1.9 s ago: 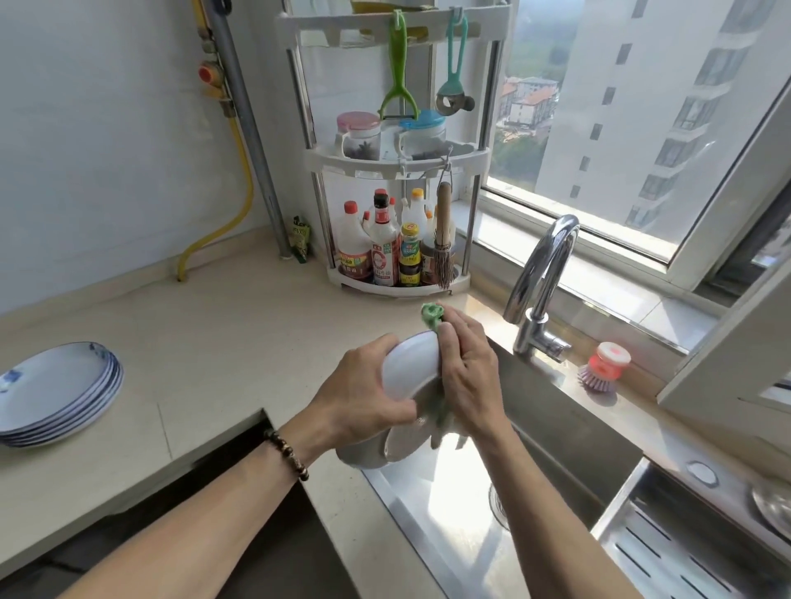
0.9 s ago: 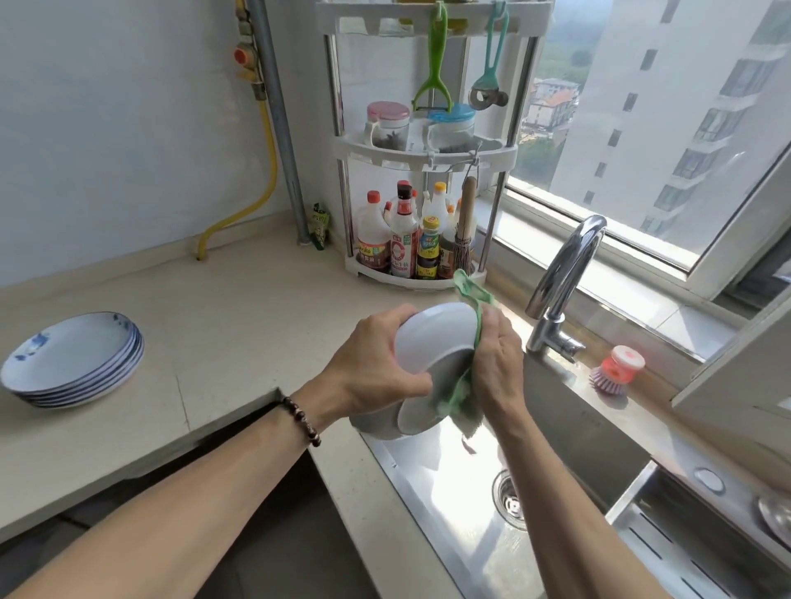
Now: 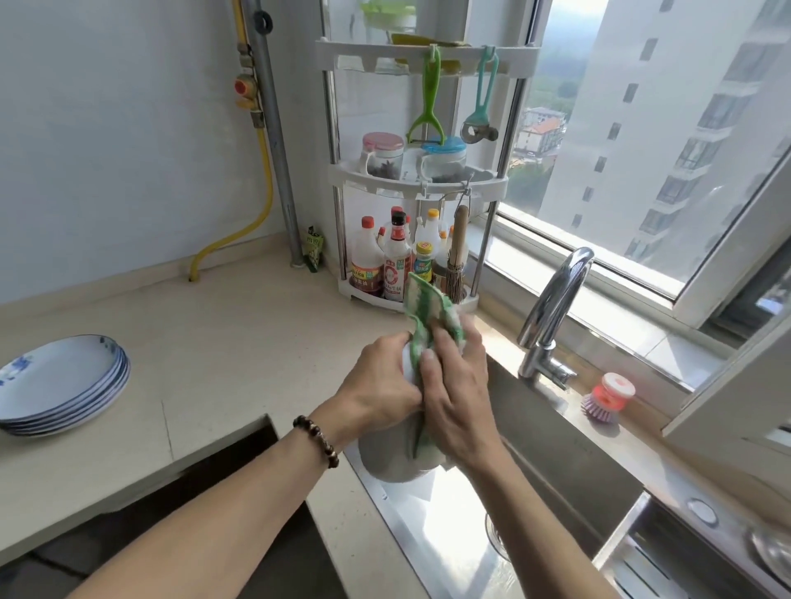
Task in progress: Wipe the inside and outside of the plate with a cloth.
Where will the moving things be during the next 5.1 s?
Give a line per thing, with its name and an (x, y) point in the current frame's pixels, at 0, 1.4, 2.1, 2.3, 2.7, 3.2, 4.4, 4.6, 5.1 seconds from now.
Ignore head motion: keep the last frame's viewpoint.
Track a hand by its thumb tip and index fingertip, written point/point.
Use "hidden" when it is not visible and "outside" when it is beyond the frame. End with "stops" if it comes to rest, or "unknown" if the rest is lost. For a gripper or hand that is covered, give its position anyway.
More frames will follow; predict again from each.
white plate with blue flowers: (402, 414) (402, 393) (385, 398) (385, 398) (395, 382) (412, 381) (388, 379) (404, 381) (374, 391)
green and white cloth: (430, 327) (445, 405) (416, 397) (410, 340) (423, 397) (458, 390) (422, 390) (455, 400) (402, 329)
left hand: (438, 395)/(434, 359) (423, 401)/(422, 357) (418, 389)/(416, 350) (419, 380)/(413, 342) (425, 380)/(417, 340) (423, 401)/(421, 348) (425, 372)/(418, 324) (417, 386)/(417, 336) (409, 375)/(409, 338)
right hand: (431, 344)/(417, 324) (469, 325)/(439, 327) (435, 331)/(415, 312) (415, 345)/(402, 312) (440, 320)/(423, 297) (463, 316)/(440, 334) (441, 316)/(419, 293) (473, 314)/(439, 323) (407, 336)/(385, 308)

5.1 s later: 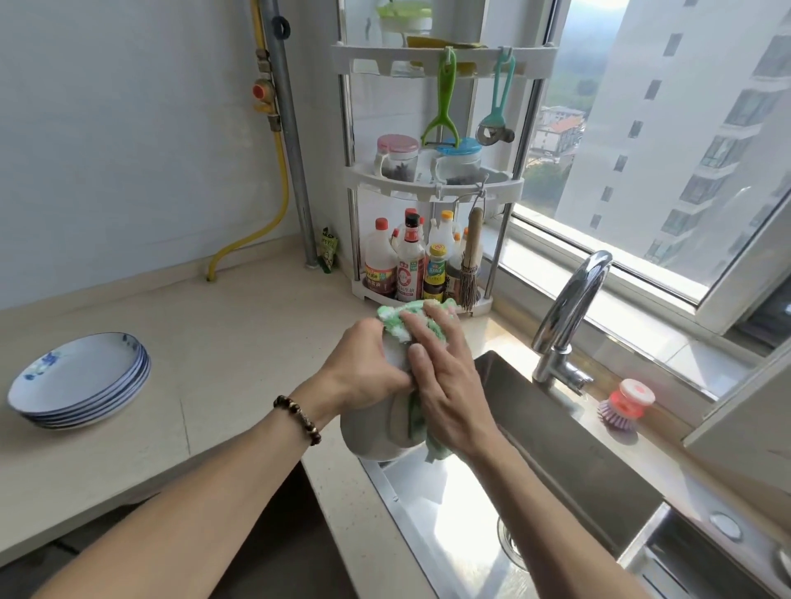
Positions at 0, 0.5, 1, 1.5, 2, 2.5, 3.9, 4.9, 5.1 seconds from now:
white plate with blue flowers: (386, 395) (385, 386) (409, 380) (409, 404) (400, 385) (438, 379) (412, 390) (399, 352) (411, 355)
green and white cloth: (414, 333) (420, 352) (453, 386) (489, 420) (434, 335) (482, 413) (448, 362) (437, 346) (464, 354)
left hand: (421, 380)/(422, 343) (424, 377)/(419, 334) (425, 387)/(426, 335) (437, 401)/(445, 359) (439, 374)/(435, 329) (450, 400)/(451, 343) (423, 368)/(406, 336) (410, 335)/(382, 321) (420, 338)/(393, 313)
right hand: (419, 340)/(397, 313) (435, 332)/(417, 298) (469, 313)/(435, 312) (450, 307)/(458, 349) (445, 344)/(427, 310) (504, 324)/(470, 334) (463, 367)/(441, 324) (429, 379)/(426, 341) (446, 380)/(457, 345)

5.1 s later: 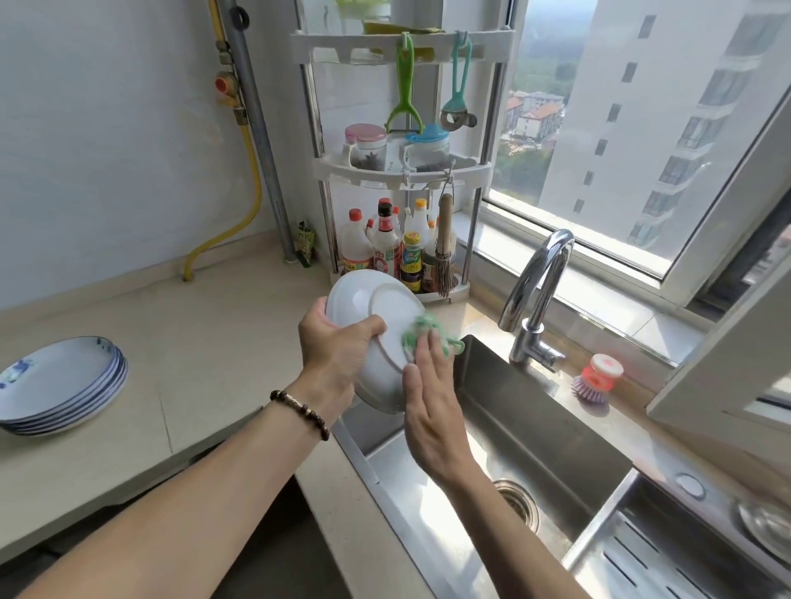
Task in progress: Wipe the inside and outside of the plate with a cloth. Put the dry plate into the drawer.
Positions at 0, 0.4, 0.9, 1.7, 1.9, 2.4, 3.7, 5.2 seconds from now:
white plate with blue flowers: (377, 340) (392, 356) (359, 389) outside outside outside outside outside
green and white cloth: (429, 336) (445, 363) (401, 395) outside outside outside outside outside
left hand: (385, 322)/(358, 300) (405, 352)/(386, 311) (399, 383)/(390, 325) outside outside outside outside outside
right hand: (411, 361)/(424, 328) (438, 290)/(417, 282) (389, 310)/(359, 297) (138, 570)/(132, 586) outside outside outside outside

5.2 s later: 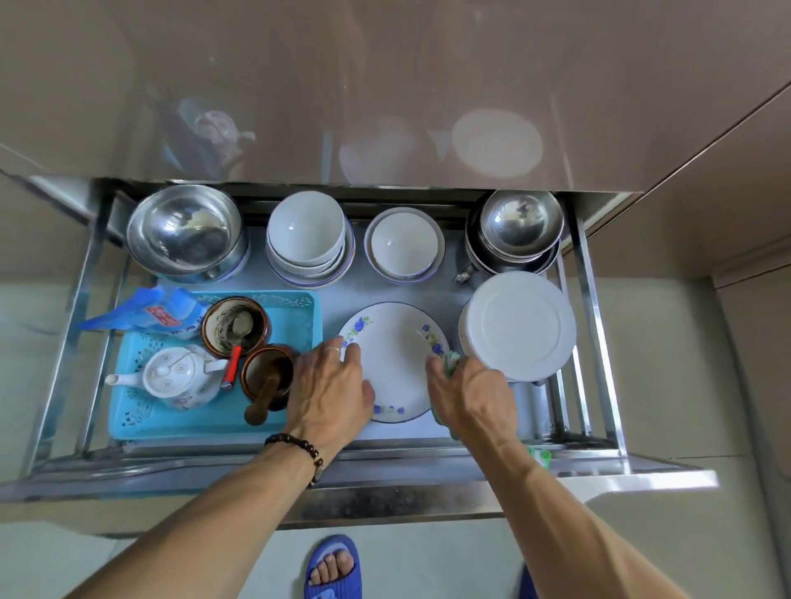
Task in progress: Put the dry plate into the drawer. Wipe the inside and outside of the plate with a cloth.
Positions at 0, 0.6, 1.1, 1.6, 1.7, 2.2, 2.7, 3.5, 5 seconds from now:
green and white cloth: (455, 377) hidden hidden outside outside outside hidden hidden hidden
left hand: (362, 382)/(347, 352) outside unknown

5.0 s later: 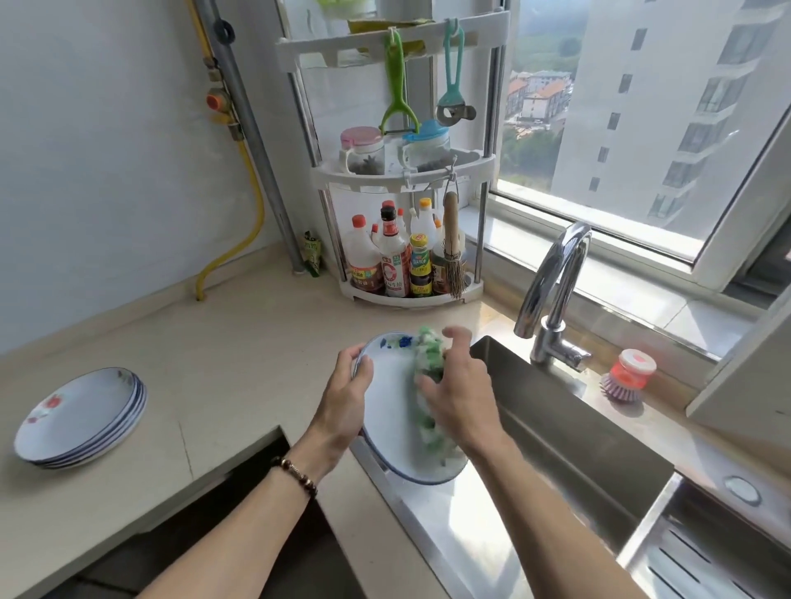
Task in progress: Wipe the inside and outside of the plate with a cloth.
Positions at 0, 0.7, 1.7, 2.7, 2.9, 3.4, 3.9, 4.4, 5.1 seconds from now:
green and white cloth: (430, 377) (422, 361) (384, 378) (418, 405) (437, 398) (407, 410) (430, 403) (406, 378) (417, 411)
white plate with blue flowers: (410, 408) (429, 421) (426, 377) (413, 367) (410, 366) (400, 372) (395, 380) (412, 353) (401, 371)
left hand: (366, 354)/(376, 347) (392, 352)/(399, 351) (368, 321)/(384, 322) (366, 320)/(370, 304) (364, 320)/(371, 304) (355, 322)/(359, 308) (337, 332)/(353, 327) (379, 352)/(367, 326) (343, 341)/(355, 332)
right hand: (421, 375)/(439, 337) (420, 378)/(414, 352) (384, 398)/(370, 374) (432, 417)/(407, 390) (441, 403)/(421, 394) (423, 421)/(400, 404) (439, 438)/(416, 379) (405, 406)/(410, 376) (421, 427)/(401, 418)

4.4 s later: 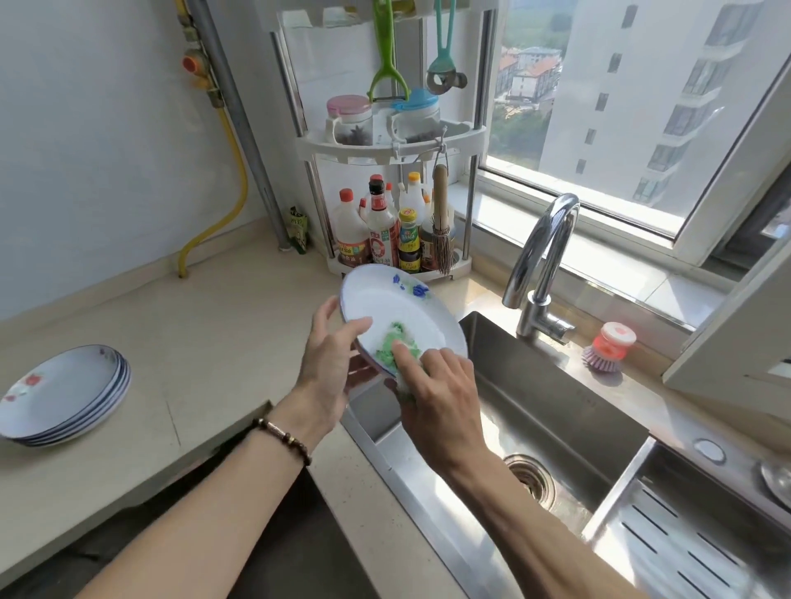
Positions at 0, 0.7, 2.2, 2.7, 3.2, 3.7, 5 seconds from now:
green and white cloth: (397, 347) (408, 379) (371, 331) (419, 348) (426, 314) (365, 349) (441, 389)
white plate with blue flowers: (403, 324) (392, 341) (406, 368) (382, 354) (403, 374) (408, 364) (406, 356)
left hand: (371, 322)/(358, 297) (334, 311)/(345, 303) (354, 309)/(378, 313) (335, 294)/(360, 290) (357, 306)/(384, 306) (343, 309)/(372, 318) (376, 403)/(385, 398)
right hand: (396, 374)/(401, 345) (412, 394)/(392, 386) (385, 352)/(366, 323) (425, 370)/(405, 350) (436, 347)/(416, 322) (383, 374)/(348, 354) (453, 413)/(430, 402)

